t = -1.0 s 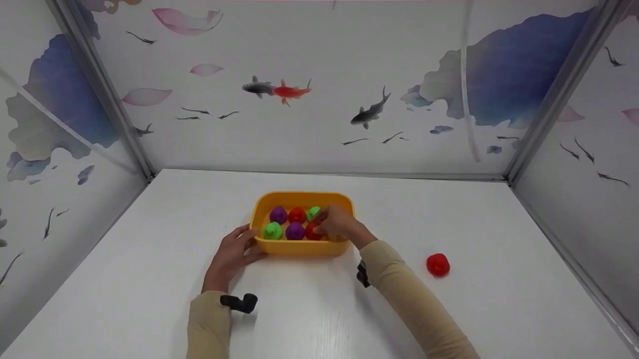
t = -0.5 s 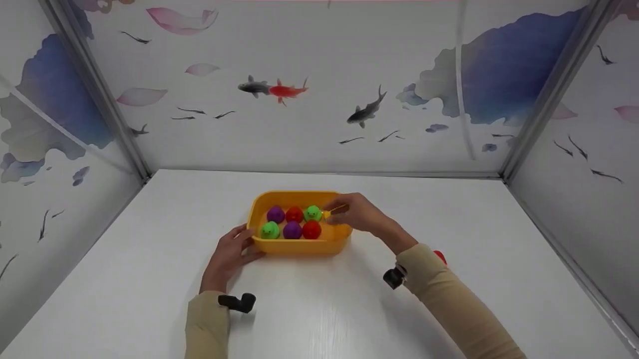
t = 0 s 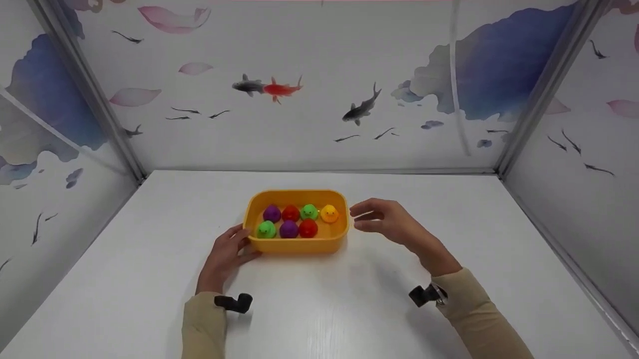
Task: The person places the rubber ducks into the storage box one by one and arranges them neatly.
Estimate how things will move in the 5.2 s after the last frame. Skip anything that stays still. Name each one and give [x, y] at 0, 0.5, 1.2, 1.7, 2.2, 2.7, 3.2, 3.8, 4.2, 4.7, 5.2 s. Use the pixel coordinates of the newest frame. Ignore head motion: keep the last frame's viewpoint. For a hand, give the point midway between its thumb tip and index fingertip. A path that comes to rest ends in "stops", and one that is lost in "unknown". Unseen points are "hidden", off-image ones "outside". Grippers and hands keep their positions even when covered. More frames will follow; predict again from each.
red rubber duck: [432, 257] [432, 257] [432, 257] [432, 257] [430, 259] [430, 258] [429, 256] [418, 233] [413, 220] [402, 210] [373, 205]
right hand: [356, 219] [379, 224] [426, 225] [430, 242] [432, 252] [433, 256] [431, 254] [422, 234] [417, 220] [407, 210] [377, 204]

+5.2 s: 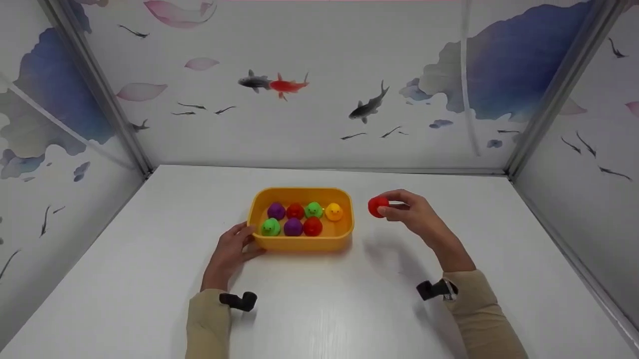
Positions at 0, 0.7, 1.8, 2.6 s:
red rubber duck: [378, 206] [339, 211] [331, 228] [332, 227]
right hand: [382, 204] [343, 210] [336, 224] [337, 223]

